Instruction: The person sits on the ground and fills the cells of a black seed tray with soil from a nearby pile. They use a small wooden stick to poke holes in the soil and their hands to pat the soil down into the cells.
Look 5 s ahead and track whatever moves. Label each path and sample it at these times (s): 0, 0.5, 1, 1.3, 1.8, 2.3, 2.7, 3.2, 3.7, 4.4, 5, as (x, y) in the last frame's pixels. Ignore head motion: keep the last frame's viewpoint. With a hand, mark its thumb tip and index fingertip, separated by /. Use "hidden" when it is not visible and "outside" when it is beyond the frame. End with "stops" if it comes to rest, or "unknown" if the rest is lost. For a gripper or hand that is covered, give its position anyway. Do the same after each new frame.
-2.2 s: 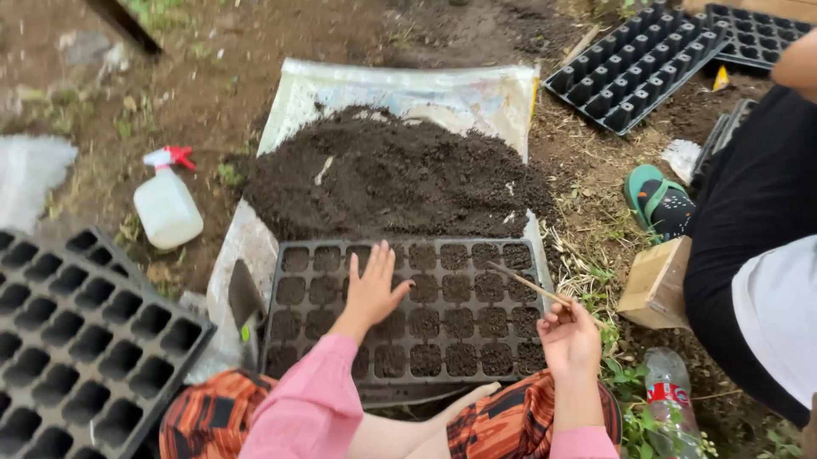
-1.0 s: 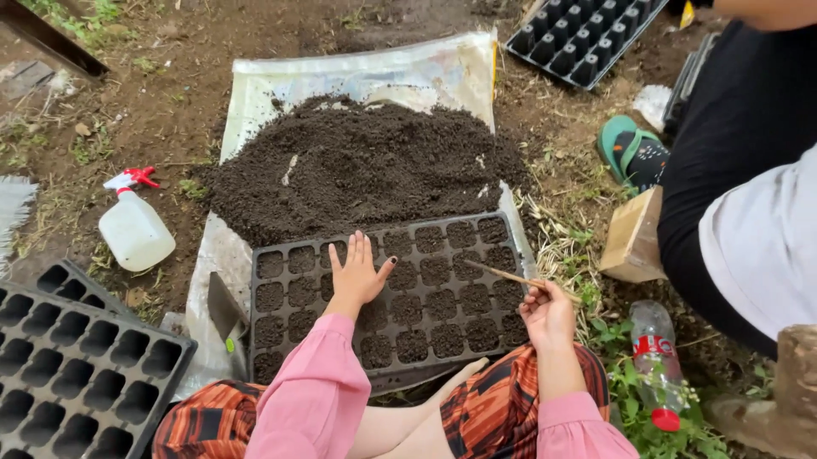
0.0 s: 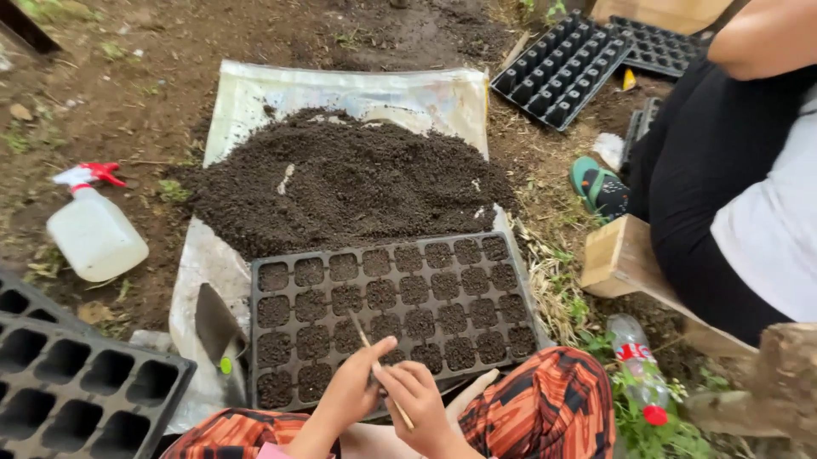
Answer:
small wooden stick: (380, 370) (304, 328) (311, 325) (307, 321) (310, 324) stops
left hand: (379, 378)/(387, 335) (314, 319)/(309, 301) (315, 315)/(312, 305) (314, 313)/(313, 304) (318, 314)/(314, 303) (320, 316)/(314, 306) stops
right hand: (389, 389)/(376, 367) (351, 291)/(363, 257) (346, 292)/(368, 257) (344, 294)/(366, 259) (353, 285)/(376, 255) (377, 278)/(396, 253) (373, 276)/(393, 252) (380, 272)/(400, 244) (376, 275)/(400, 253) (383, 282)/(408, 254) (405, 286)/(424, 249)

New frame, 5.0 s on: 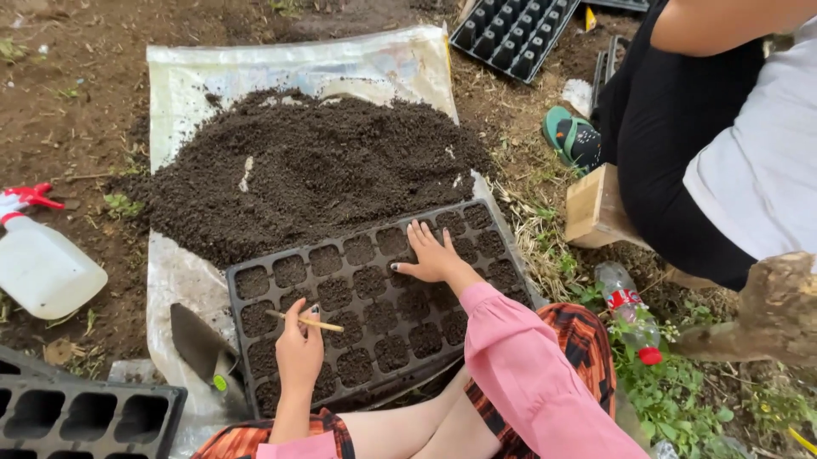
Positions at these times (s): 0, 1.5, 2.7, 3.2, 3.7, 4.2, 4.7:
right hand: (395, 264)/(408, 224) (386, 255)/(406, 223) (388, 241)/(409, 218) (389, 240)/(415, 217) (388, 245)/(407, 221) stops

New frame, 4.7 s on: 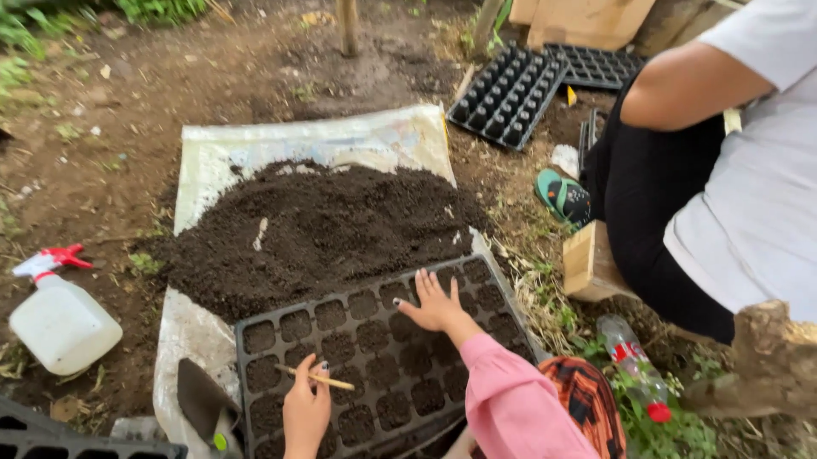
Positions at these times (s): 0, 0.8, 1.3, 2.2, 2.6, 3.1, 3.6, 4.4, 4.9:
right hand: (397, 307)/(419, 277) (423, 305)/(441, 271) (426, 290)/(439, 270) (429, 293)/(451, 266) (420, 296)/(441, 267) (441, 282)/(460, 263) (455, 280)/(469, 263) (462, 276)/(473, 261) (468, 269)/(475, 258)

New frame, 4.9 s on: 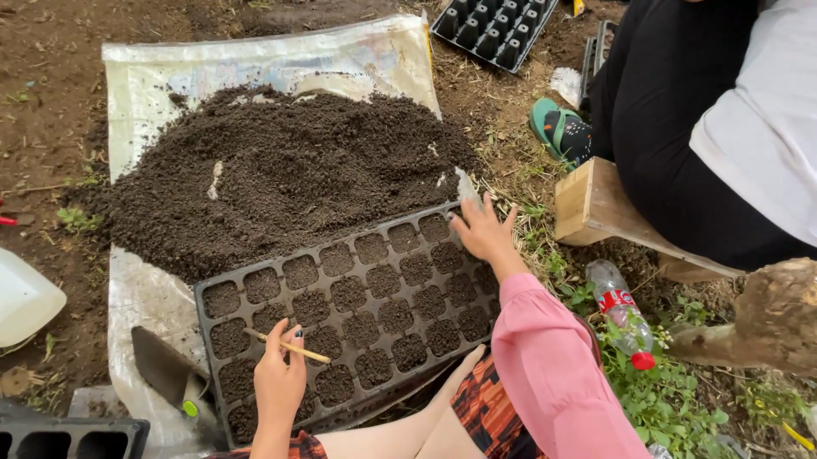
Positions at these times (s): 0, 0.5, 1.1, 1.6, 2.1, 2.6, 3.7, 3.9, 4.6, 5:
right hand: (452, 216)/(461, 203) (490, 232)/(498, 227) (493, 275)/(506, 253) (485, 271)/(507, 254) (515, 265)/(506, 252) (499, 266)/(507, 250) (500, 266)/(506, 249) (499, 266)/(506, 247) (482, 262)/(497, 240) (498, 258)/(494, 241)

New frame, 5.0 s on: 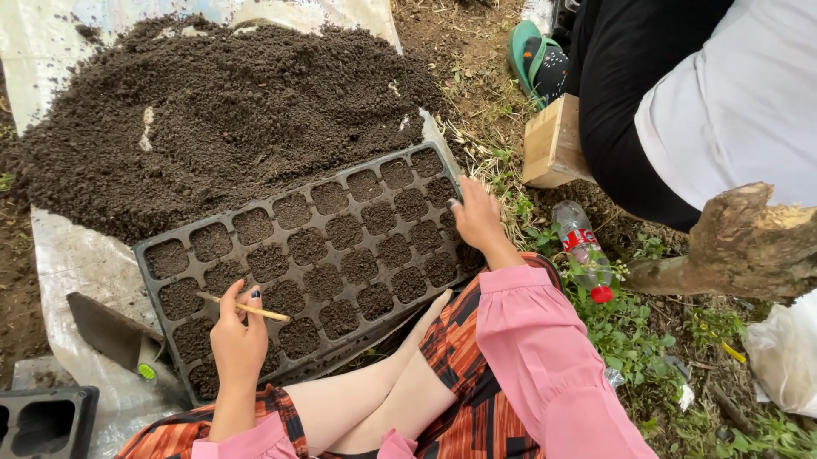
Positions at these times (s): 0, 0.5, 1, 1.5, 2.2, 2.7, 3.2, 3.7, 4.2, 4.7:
right hand: (462, 202)/(459, 184) (426, 212)/(429, 182) (427, 210)/(440, 182) (428, 210)/(441, 181) (420, 215)/(424, 185) (423, 210)/(428, 185) (427, 204)/(437, 176) (429, 205)/(438, 181) (428, 212)/(440, 180) (407, 220)/(421, 178)

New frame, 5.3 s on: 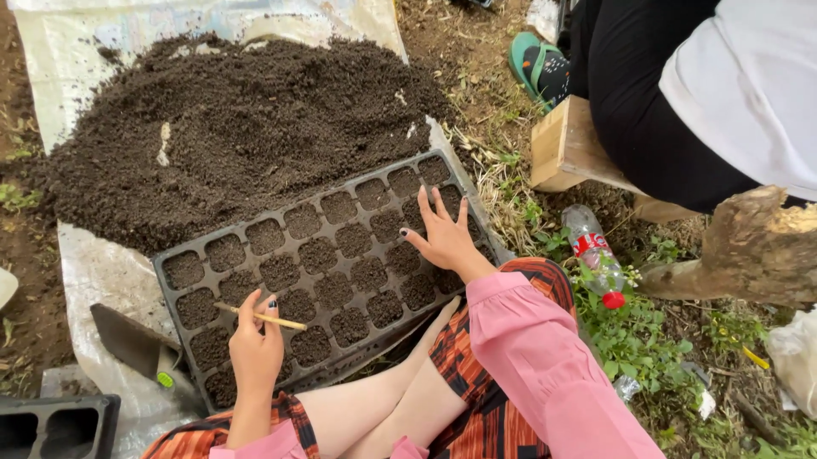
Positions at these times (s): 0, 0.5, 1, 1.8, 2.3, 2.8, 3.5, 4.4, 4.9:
right hand: (404, 234)/(420, 190) (399, 235)/(414, 191) (395, 236)/(411, 192) (391, 242)/(405, 197) (400, 236)/(414, 194) (405, 234)/(417, 191) (380, 253)/(386, 208) (368, 257)/(380, 209) (367, 258)/(378, 210)

